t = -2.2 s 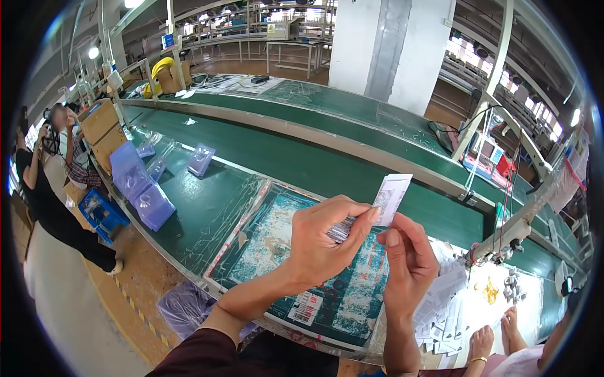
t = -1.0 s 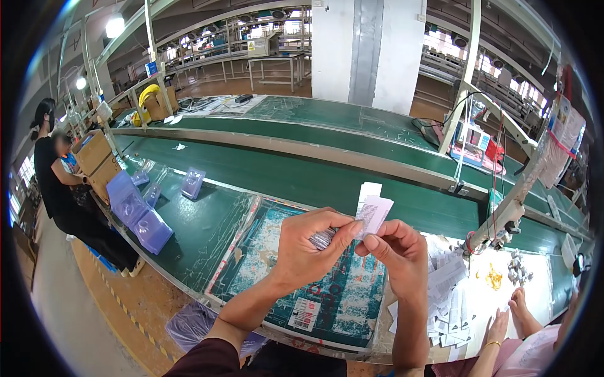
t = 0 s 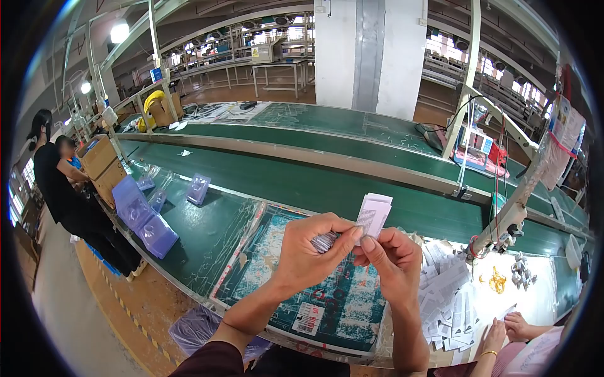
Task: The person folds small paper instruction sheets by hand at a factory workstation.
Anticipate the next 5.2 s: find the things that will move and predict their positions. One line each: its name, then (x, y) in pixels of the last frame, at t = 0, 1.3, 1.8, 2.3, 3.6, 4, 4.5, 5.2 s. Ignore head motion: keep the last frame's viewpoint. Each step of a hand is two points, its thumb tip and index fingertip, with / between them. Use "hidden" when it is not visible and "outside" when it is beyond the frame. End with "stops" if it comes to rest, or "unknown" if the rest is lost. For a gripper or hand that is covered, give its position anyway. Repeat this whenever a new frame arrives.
small folded instruction sheet: (373, 217) (374, 227) (370, 228) (359, 238) (308, 297) hidden hidden hidden
stack of folded paper sheets: (324, 242) (322, 239) (324, 242) (314, 234) (291, 305) (286, 316) (292, 336) (305, 345)
left hand: (357, 232)/(355, 229) (358, 236)/(361, 229) (358, 235)/(356, 231) (346, 229)/(348, 230) (278, 281)/(310, 249) (307, 315)/(313, 293) (310, 341)/(317, 312) (323, 351)/(335, 337)
right hand: (368, 242)/(363, 240) (378, 237)/(380, 237) (377, 235)/(378, 214) (371, 248)/(361, 235) (326, 295)/(320, 291) (309, 314)/(308, 312) (292, 356)/(306, 334) (308, 362)/(308, 339)

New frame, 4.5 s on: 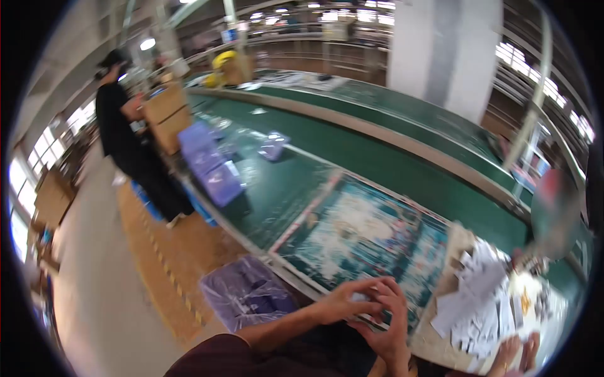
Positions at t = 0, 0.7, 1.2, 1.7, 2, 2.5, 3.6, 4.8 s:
stack of folded paper sheets: (361, 298) (364, 311) (361, 295) (362, 303) (357, 287) (317, 233) (304, 208) (329, 241)
long white printed instruction sheet: (453, 312) (453, 312) (453, 312) (451, 316) (449, 280) (359, 255) (377, 233) (388, 237)
left hand: (378, 305)/(387, 279) (380, 320)/(391, 310) (376, 294)/(380, 294) (381, 304)/(383, 307) (379, 288)/(381, 288) (344, 236)/(351, 227) (330, 203)/(339, 210) (357, 266)/(356, 240)
right hand: (355, 319)/(380, 296) (360, 330)/(373, 304) (447, 327)/(460, 325) (445, 328)/(453, 329) (445, 297)/(443, 287) (380, 239)/(355, 248) (417, 244)/(413, 234) (415, 224)/(429, 193)

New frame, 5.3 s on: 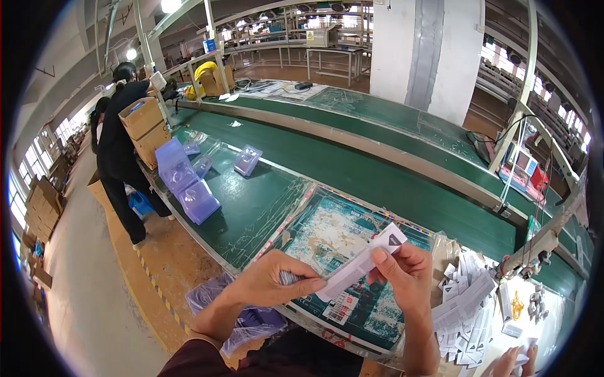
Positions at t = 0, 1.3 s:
stack of folded paper sheets: (290, 278) (306, 279)
left hand: (319, 288)/(322, 283) (332, 289)/(332, 299)
right hand: (375, 257)/(371, 247) (365, 260)/(359, 264)

